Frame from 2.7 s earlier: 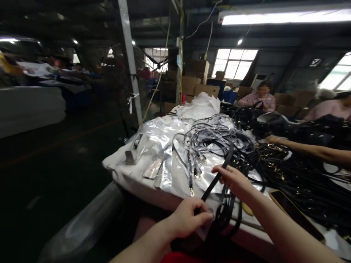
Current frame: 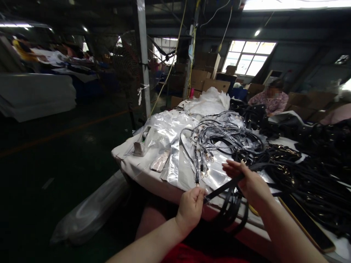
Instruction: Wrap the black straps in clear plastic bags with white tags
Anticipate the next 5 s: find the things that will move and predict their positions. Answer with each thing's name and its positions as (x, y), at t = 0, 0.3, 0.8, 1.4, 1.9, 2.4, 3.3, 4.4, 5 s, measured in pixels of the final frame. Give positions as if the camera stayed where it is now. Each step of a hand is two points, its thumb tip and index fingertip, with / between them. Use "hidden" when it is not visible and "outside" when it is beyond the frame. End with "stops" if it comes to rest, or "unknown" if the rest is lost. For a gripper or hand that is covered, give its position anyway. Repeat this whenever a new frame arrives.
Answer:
black strap with metal clasps: (226, 186) (213, 189) (214, 189) (213, 182) (215, 182) (215, 186) (233, 189) (261, 164) (282, 155)
clear plastic sleeve: (206, 199) (203, 195) (198, 196) (205, 187) (203, 191) (208, 195) (223, 202) (249, 168) (268, 173)
left hand: (203, 190)/(207, 200) (200, 188)/(203, 197) (197, 187)/(199, 196) (202, 179)/(205, 189) (200, 182)/(202, 191) (206, 182)/(208, 193) (228, 190)/(232, 191) (252, 169)/(253, 182) (277, 156)/(274, 170)
right hand: (236, 164)/(223, 165) (220, 172)/(212, 174) (228, 172)/(220, 171) (215, 169)/(207, 172) (206, 183)/(204, 187) (223, 175)/(220, 173) (252, 159)/(236, 166) (293, 127)/(259, 132) (308, 119)/(288, 109)

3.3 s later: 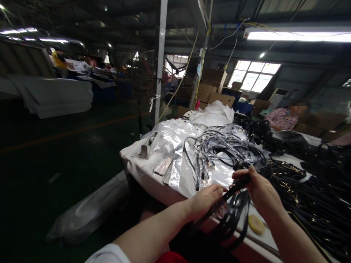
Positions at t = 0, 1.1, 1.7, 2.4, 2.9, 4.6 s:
black strap with metal clasps: (230, 193) (255, 170) (271, 161) (282, 150) (306, 132) outside
clear plastic sleeve: (221, 205) (245, 174) (259, 176) (270, 165) (280, 148) outside
left hand: (225, 192)/(230, 196) (247, 173)/(248, 187) (265, 161)/(266, 176) (274, 143)/(278, 159) (308, 109)/(304, 132) outside
right hand: (248, 166)/(235, 172) (280, 140)/(255, 142) (288, 133)/(276, 124) (292, 118)/(265, 123) (334, 83)/(284, 102) outside/(263, 262)

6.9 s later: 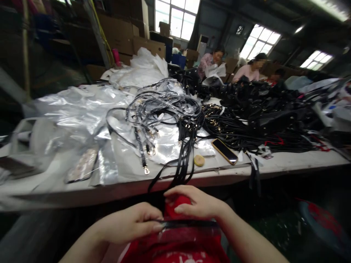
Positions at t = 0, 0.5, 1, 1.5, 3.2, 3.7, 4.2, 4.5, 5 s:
black strap with metal clasps: (184, 224) (177, 211) (172, 204) (176, 198) (178, 181) (196, 190) (182, 180) (189, 185) (159, 169)
clear plastic sleeve: (181, 224) (177, 211) (172, 204) (176, 198) (178, 181) (196, 190) (192, 183) (189, 185) (163, 168)
left hand: (165, 232)/(149, 241) (177, 207)/(170, 228) (166, 198)/(163, 230) (168, 207)/(174, 209) unknown
right hand: (172, 221)/(163, 206) (168, 222)/(173, 224) (180, 205)/(181, 207) (189, 195)/(184, 189) (180, 199)/(172, 185) (197, 191)/(191, 185) unknown

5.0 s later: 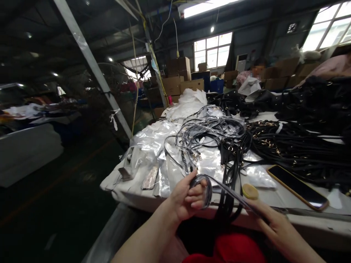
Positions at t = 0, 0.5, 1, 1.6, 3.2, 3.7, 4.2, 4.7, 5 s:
black strap with metal clasps: (204, 187) (217, 207) (200, 203) (203, 190) hidden hidden hidden (178, 223) (189, 242)
clear plastic sleeve: (207, 187) (219, 208) (202, 201) (204, 189) hidden hidden hidden (178, 223) (189, 242)
white serrated tag: hidden hidden hidden hidden hidden hidden (210, 128) (196, 213) (210, 220)
left hand: (196, 169)/(205, 183) (228, 222)/(222, 223) (192, 188)/(195, 209) (214, 196)/(212, 197) unknown

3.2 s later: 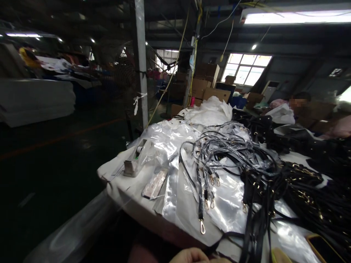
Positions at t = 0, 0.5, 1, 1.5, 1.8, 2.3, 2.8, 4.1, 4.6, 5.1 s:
white serrated tag: hidden hidden (248, 155) outside outside outside outside hidden hidden hidden

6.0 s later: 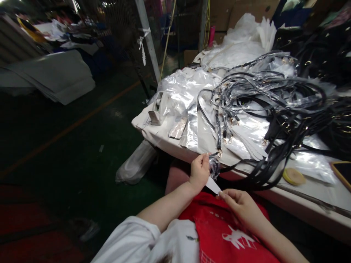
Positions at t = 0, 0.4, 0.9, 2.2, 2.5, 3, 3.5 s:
black strap with metal clasps: (214, 168) (231, 170) (233, 172) (232, 208) (232, 211) (229, 204) (226, 202)
clear plastic sleeve: (214, 168) (231, 170) (233, 172) (232, 208) (232, 211) (229, 204) (226, 202)
white serrated tag: (213, 186) (233, 206) (223, 160) (238, 193) (239, 198) (238, 187) hidden
left hand: (208, 155)/(212, 156) (226, 168)/(231, 164) (226, 170)/(230, 166) (240, 195)/(238, 198) (243, 199)/(241, 204) (240, 188)/(236, 193) (238, 187)/(234, 194)
right hand: (218, 190)/(219, 201) (222, 176)/(221, 186) (227, 172)/(229, 187) (232, 181)/(229, 183) (230, 186)/(228, 187) (241, 181)/(238, 182) (237, 188)/(234, 187)

